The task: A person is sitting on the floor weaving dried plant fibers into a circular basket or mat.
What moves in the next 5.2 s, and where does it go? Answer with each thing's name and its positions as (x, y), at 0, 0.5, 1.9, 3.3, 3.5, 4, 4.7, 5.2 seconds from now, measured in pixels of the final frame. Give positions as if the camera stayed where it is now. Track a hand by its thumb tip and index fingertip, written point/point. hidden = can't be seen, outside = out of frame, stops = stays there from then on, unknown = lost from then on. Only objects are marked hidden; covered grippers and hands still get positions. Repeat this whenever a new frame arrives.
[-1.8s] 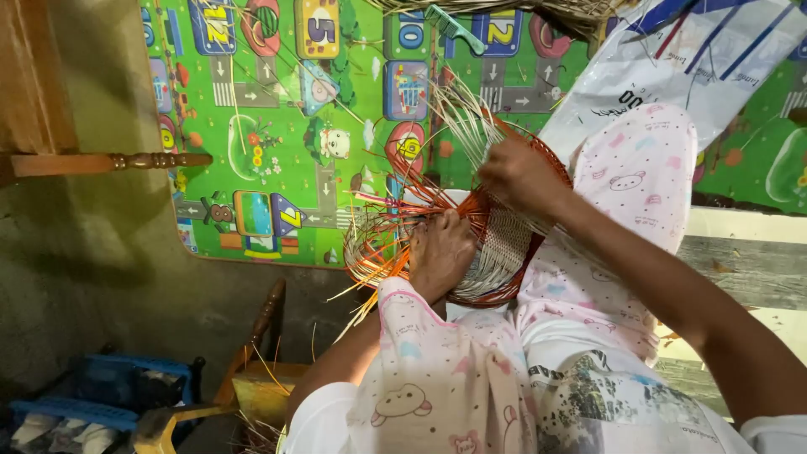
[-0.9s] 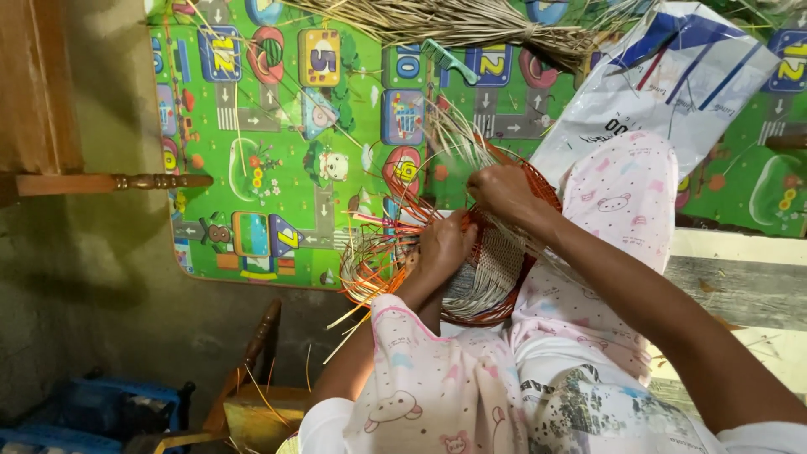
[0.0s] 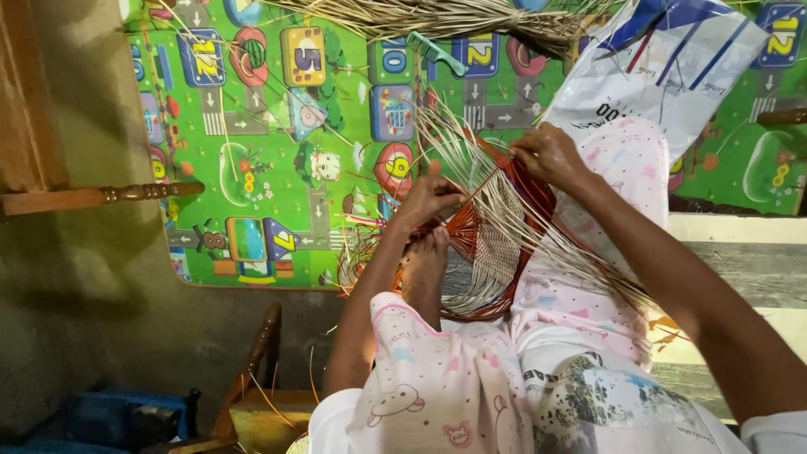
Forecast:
left hand: (465, 204)/(463, 198) (471, 204)/(471, 202) (492, 202)/(484, 187) (433, 156)/(481, 163) (485, 190)/(481, 168) (485, 192)/(486, 179) (482, 194)/(483, 187) (487, 193)/(487, 186)
right hand: (515, 154)/(511, 152) (518, 165)/(501, 154) (482, 184)/(487, 181) (478, 180)/(481, 169) (483, 194)/(492, 196) (497, 195)/(509, 192) (492, 179)/(498, 175) (494, 170)/(509, 163)

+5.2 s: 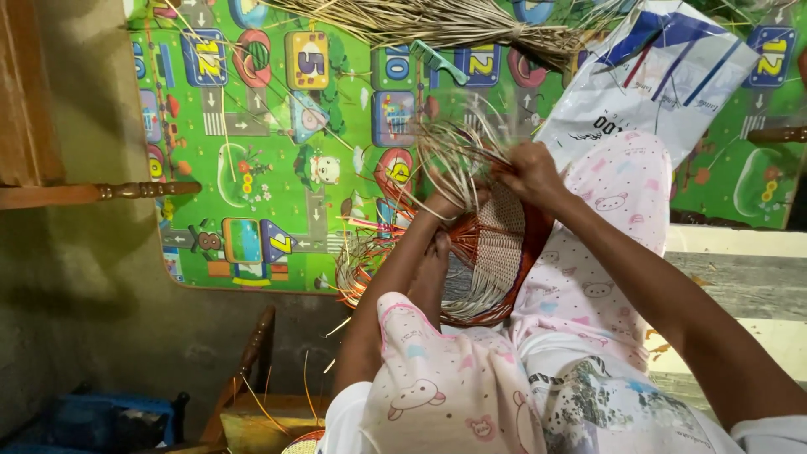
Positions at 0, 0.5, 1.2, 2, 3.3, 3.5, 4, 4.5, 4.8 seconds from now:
left hand: (488, 201)/(488, 194) (487, 191)/(487, 184) (493, 192)/(491, 186) (492, 189)/(487, 181) (508, 186)/(499, 184) (505, 184)/(495, 183) (503, 172)/(491, 175) (489, 153)/(496, 165) (487, 151)/(502, 164)
right hand: (496, 179)/(511, 172) (507, 174)/(512, 175) (493, 170)/(497, 161) (497, 195)/(505, 194) (492, 170)/(494, 166) (503, 179)/(510, 181) (509, 179)/(508, 176) (500, 176)/(501, 170) (495, 165)/(498, 159)

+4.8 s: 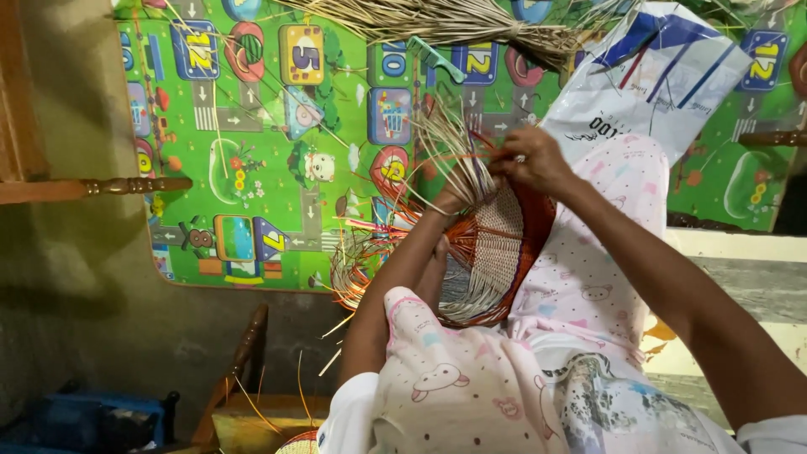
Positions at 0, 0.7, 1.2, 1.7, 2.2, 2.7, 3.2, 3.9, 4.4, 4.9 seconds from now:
left hand: (486, 151)/(501, 164) (517, 177)/(508, 169) (524, 175)/(510, 165) (525, 178)/(510, 171) (523, 180)/(505, 178) (515, 184)/(509, 176) (498, 140)/(480, 138) (458, 97)/(449, 74) (498, 155)/(495, 162) (509, 178)/(507, 169)
right hand: (494, 166)/(498, 160) (505, 162)/(506, 160) (506, 159)/(502, 158) (500, 157)/(499, 156) (519, 175)/(518, 169) (514, 158)/(513, 158) (489, 170)/(494, 153) (629, 295)/(600, 292) (500, 149)/(504, 163) (559, 140)/(560, 143)

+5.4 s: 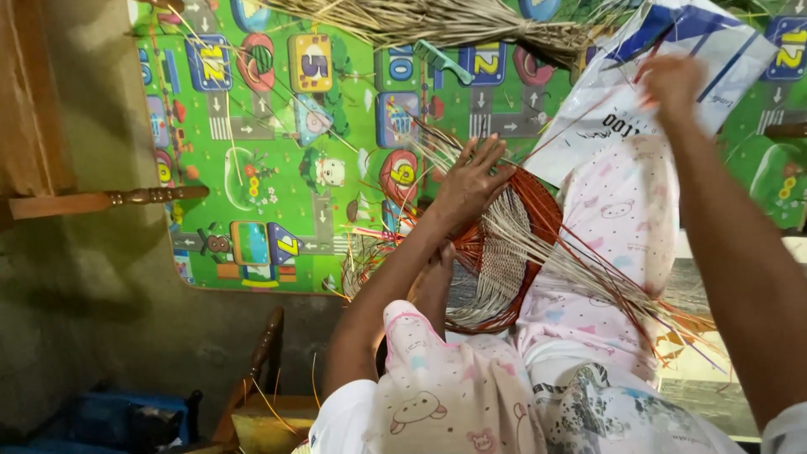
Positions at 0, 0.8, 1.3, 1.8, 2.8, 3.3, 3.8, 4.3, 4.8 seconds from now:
left hand: (506, 184)/(514, 169) (520, 172)/(507, 170) (513, 157)/(503, 171) (507, 168)/(503, 159) (518, 174)/(519, 170) (421, 277)/(424, 276) (400, 315)/(401, 323) (473, 211)/(473, 209) (481, 218)/(476, 210)
right hand: (649, 78)/(640, 64) (535, 177)/(530, 178) (533, 87)/(522, 100) (515, 150)/(520, 162) (546, 24)/(540, 55) (515, 168)/(516, 171) (517, 167)/(517, 167) (515, 168)/(513, 172) (465, 190)/(483, 190)

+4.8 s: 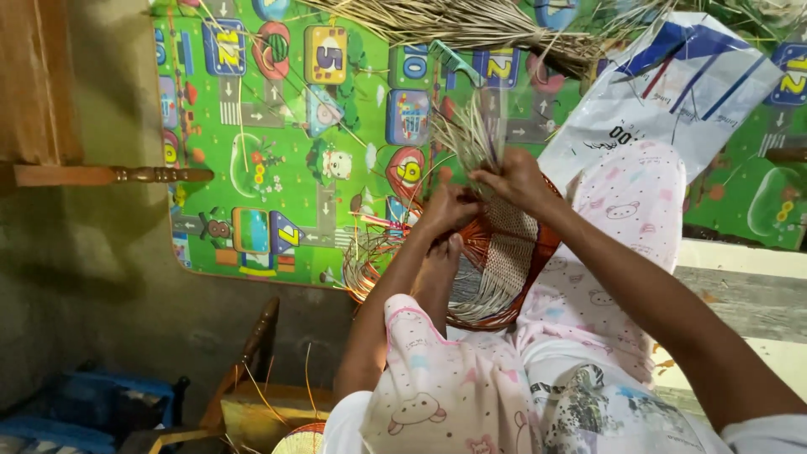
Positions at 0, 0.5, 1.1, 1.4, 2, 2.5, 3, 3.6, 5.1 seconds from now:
left hand: (488, 212)/(482, 204) (491, 215)/(486, 205) (463, 193)/(474, 195) (494, 202)/(487, 194) (484, 195)/(483, 187) (489, 202)/(491, 190) (493, 200)/(489, 193) (482, 178)/(495, 185) (484, 187)/(485, 180)
right hand: (474, 182)/(492, 184) (487, 200)/(498, 197) (507, 201)/(505, 200) (477, 187)/(489, 177) (494, 208)/(506, 211) (497, 212)/(509, 215) (500, 201)/(512, 192) (503, 197)/(510, 193) (507, 183)/(515, 183)

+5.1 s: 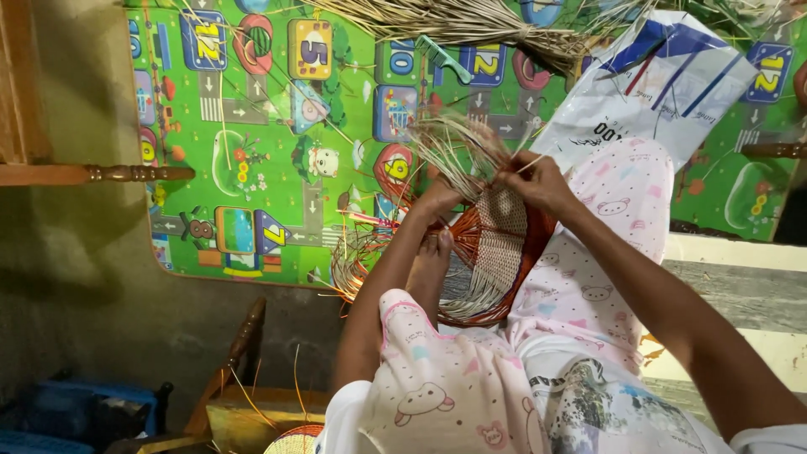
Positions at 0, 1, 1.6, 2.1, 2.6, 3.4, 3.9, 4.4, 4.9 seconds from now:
left hand: (474, 183)/(474, 176) (470, 176)/(478, 169) (484, 191)/(484, 181) (484, 183)/(480, 174) (491, 182)/(482, 174) (479, 189)/(473, 178) (495, 185)/(487, 170) stops
right hand: (498, 179)/(505, 178) (493, 195)/(497, 188) (477, 179)/(478, 172) (500, 188)/(500, 180) (501, 189)/(502, 183) (496, 193)/(498, 195) (508, 189)/(508, 184) (499, 188)/(508, 189) (500, 190)/(507, 183)

